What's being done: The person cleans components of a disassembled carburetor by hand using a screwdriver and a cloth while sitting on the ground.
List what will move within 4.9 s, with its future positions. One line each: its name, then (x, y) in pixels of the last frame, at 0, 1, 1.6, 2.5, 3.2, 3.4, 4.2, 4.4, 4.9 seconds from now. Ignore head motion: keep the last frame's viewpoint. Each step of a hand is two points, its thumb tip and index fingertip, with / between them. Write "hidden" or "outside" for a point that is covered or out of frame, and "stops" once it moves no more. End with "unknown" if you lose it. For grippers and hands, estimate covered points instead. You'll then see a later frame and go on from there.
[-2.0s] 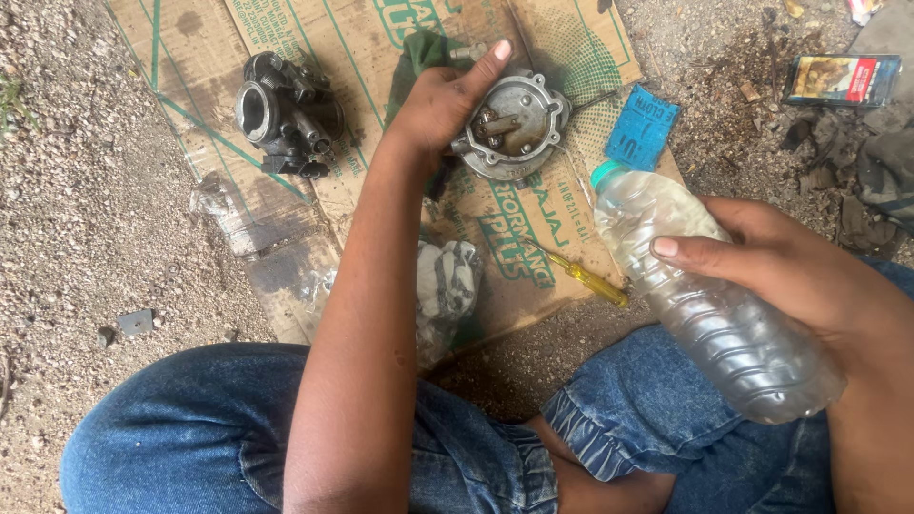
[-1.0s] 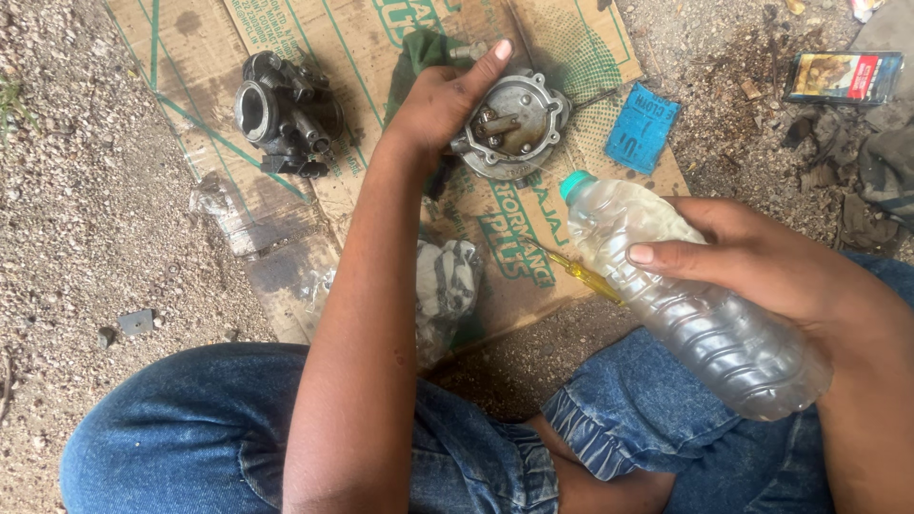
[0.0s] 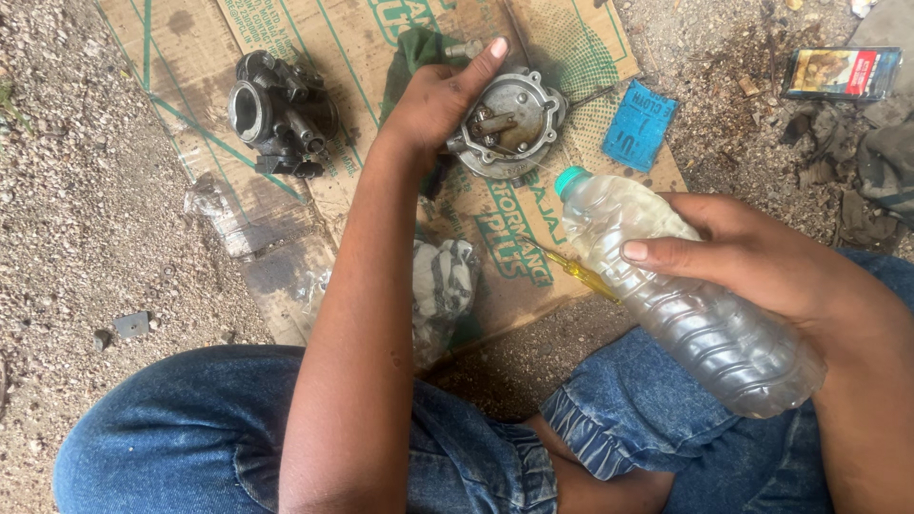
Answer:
clear plastic bottle with green cap: (687, 293) (686, 288) (684, 281) (685, 281) (693, 275) (694, 272) (702, 274) stops
right hand: (636, 247)/(638, 245) (641, 245)/(634, 238) (638, 242)/(626, 230) (639, 242)/(632, 229) (655, 233)/(647, 224) (655, 232)/(639, 220) (664, 231)/(651, 221) stops

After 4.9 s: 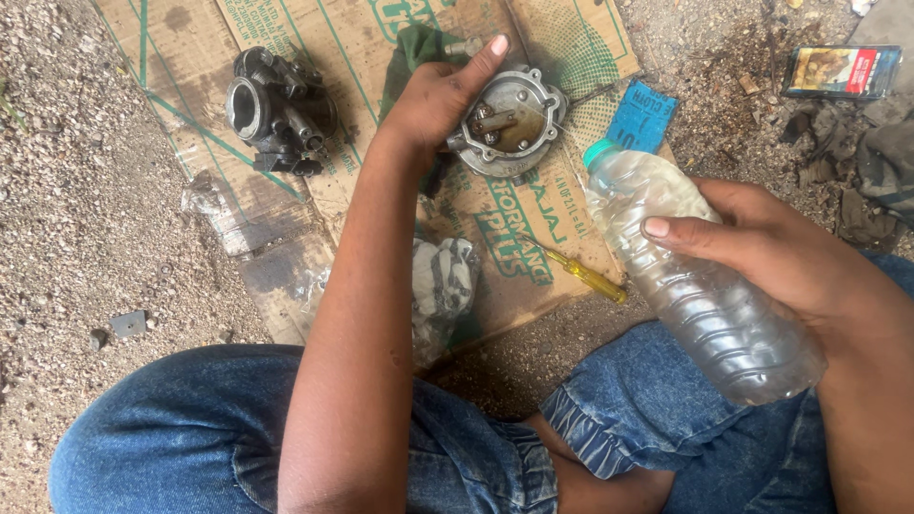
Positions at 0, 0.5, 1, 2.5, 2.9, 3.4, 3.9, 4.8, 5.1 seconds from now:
clear plastic bottle with green cap: (701, 273) (702, 273) (703, 276) (702, 275) (705, 274) (718, 281) stops
right hand: (664, 231)/(650, 225) (663, 234)/(648, 225) (668, 237)/(648, 225) (665, 235)/(652, 223) (666, 234)/(650, 221) (679, 242)/(670, 229) stops

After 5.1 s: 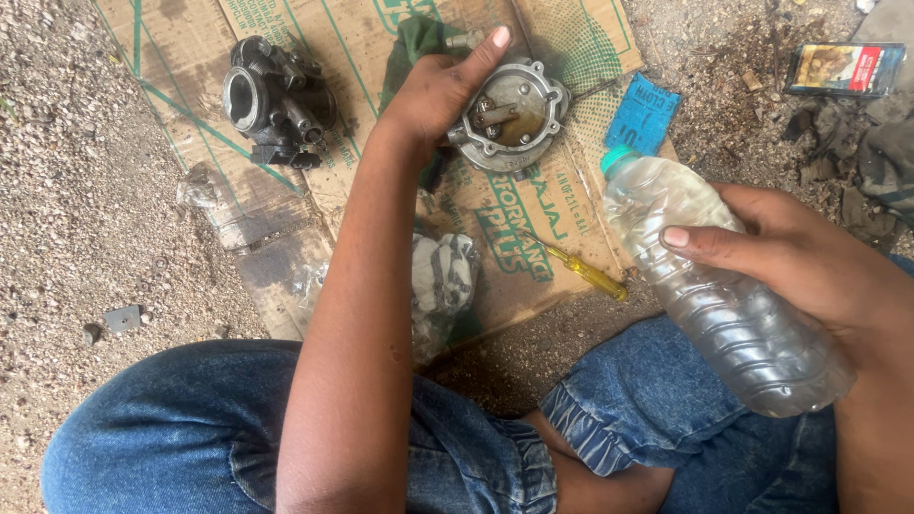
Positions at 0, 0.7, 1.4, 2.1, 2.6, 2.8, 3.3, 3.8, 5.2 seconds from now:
clear plastic bottle with green cap: (724, 281) (821, 110) (796, 8) outside stops
yellow screwdriver: (580, 266) (580, 266) (580, 266) (630, 199) (582, 77) (582, 100) (583, 106) (588, 95) (589, 95)
dark green cloth: (411, 53) (411, 51) (424, 53) (416, 50) (414, 70) (414, 76) (407, 90) stops
left hand: (505, 38)/(497, 80) (495, 33)/(498, 81) (507, 30)/(509, 71) (487, 19)/(491, 64) (468, 50)/(474, 93) (467, 58)/(474, 88) (459, 48)/(477, 86) (469, 47)/(484, 88) (482, 45)/(489, 92)
right hand: (680, 240)/(672, 227) (834, 100)/(838, 76) (764, 42)/outside (653, 233)/(641, 215) (584, 96)/(568, 75) (580, 105)/(569, 86) (586, 105)/(569, 93) (594, 97)/(583, 86) (601, 95)/(588, 89)

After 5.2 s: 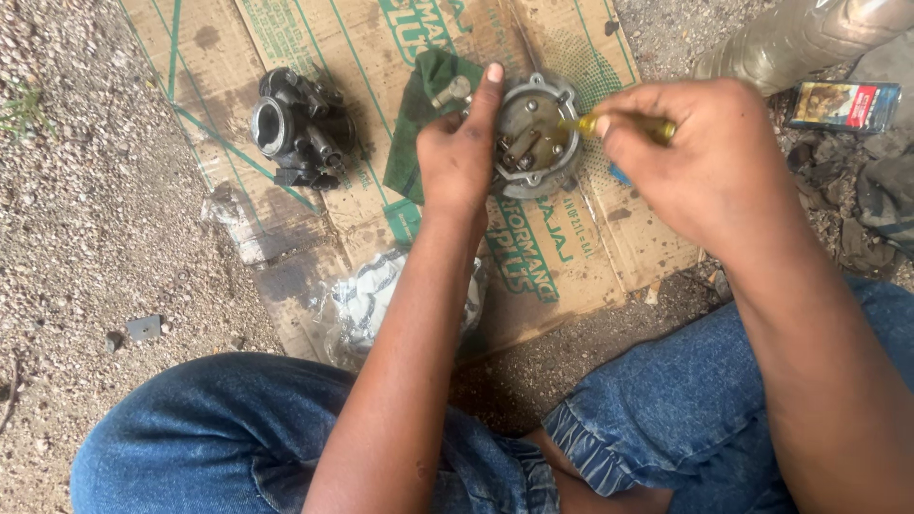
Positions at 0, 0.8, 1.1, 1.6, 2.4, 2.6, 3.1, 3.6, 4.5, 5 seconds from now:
round silver carburetor bowl: (531, 136) (530, 135) (528, 130) (515, 119) (501, 82) (497, 101) (527, 115) (527, 118) (542, 131) (538, 120)
yellow screwdriver: (603, 126) (604, 118) (608, 153) (602, 133) (526, 154) (644, 82) (607, 98) (619, 107) (629, 135) (626, 144)
dark green cloth: (421, 114) (421, 115) (420, 116) (413, 118) (403, 173) (401, 170) (417, 101) (419, 111) (417, 114) (412, 126)
left hand: (497, 74)/(502, 118) (494, 75)/(495, 115) (484, 72)/(498, 114) (454, 69)/(479, 100) (420, 62)/(444, 65) (432, 58)/(452, 89) (477, 59)/(486, 75) (481, 62)/(490, 97) (514, 67)/(512, 96) (530, 61)/(496, 110)
right hand: (616, 126)/(602, 119) (604, 122)/(592, 101) (614, 162)/(601, 146) (604, 144)/(588, 111) (546, 154)/(536, 152) (650, 85)/(645, 71) (606, 103)/(598, 93) (615, 100)/(606, 96) (621, 128)/(616, 117) (623, 136)/(620, 128)

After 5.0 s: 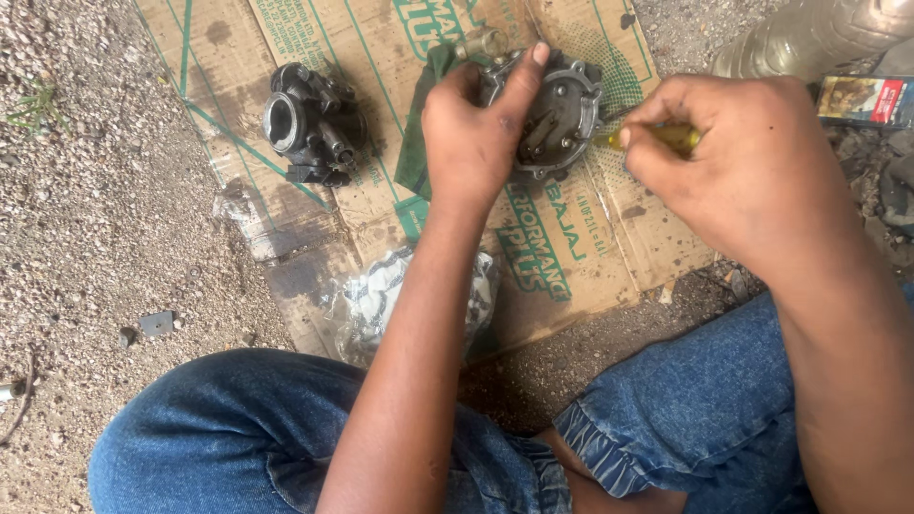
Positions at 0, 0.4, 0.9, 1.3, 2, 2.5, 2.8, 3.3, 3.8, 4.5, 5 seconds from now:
round silver carburetor bowl: (548, 114) (547, 110) (553, 119) (571, 134) (563, 122) (533, 114) (525, 112) (530, 110) (532, 111) (530, 121) (532, 120)
yellow screwdriver: (640, 138) (656, 117) (632, 135) (667, 119) (602, 140) (573, 145) (547, 151) (553, 145) (559, 138) (573, 144) (561, 150)
dark green cloth: (421, 121) (417, 121) (430, 111) (439, 111) (435, 110) (439, 107) (449, 94) (461, 85) (458, 81) (449, 90) (439, 92)
left hand: (541, 54)/(505, 105) (526, 46)/(511, 86) (497, 61)/(522, 100) (516, 68)/(540, 104) (526, 63)/(535, 98) (486, 69)/(506, 104) (483, 74)/(496, 103) (493, 67)/(504, 93) (497, 71)/(506, 108) (501, 73)/(498, 117) (500, 66)/(498, 111)
right hand: (637, 130)/(634, 122) (651, 113)/(647, 104) (622, 138)/(623, 139) (651, 119)/(648, 113) (589, 144)/(586, 145) (549, 142)/(561, 146) (532, 155)/(554, 159) (539, 148)/(559, 157) (549, 149)/(574, 154) (555, 144)/(560, 143) (550, 149)/(550, 138)

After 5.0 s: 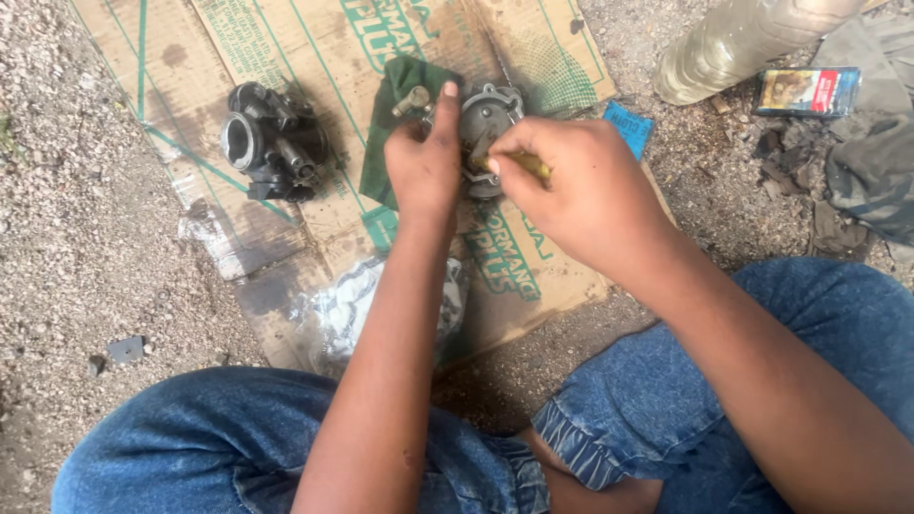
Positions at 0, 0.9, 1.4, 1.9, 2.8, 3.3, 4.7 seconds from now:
round silver carburetor bowl: (487, 137) (488, 145) (489, 145) (491, 146) (489, 147) (488, 143) (455, 127)
yellow screwdriver: (508, 164) (519, 167) (515, 168) (509, 177) (506, 174) (493, 185) (452, 178)
dark green cloth: (396, 114) (396, 127) (397, 125) (398, 125) (397, 128) (397, 125) (408, 90)
left hand: (451, 88)/(455, 129) (455, 97)/(448, 133) (454, 99)/(447, 136) (458, 100)/(445, 122) (454, 102)/(443, 126) (449, 100)/(439, 127) (403, 94)/(419, 118)
right hand: (497, 165)/(497, 154) (508, 165)/(501, 153) (503, 169)/(496, 157) (495, 178)/(499, 164) (493, 173)/(498, 163) (483, 194)/(483, 171) (464, 220)/(465, 188)

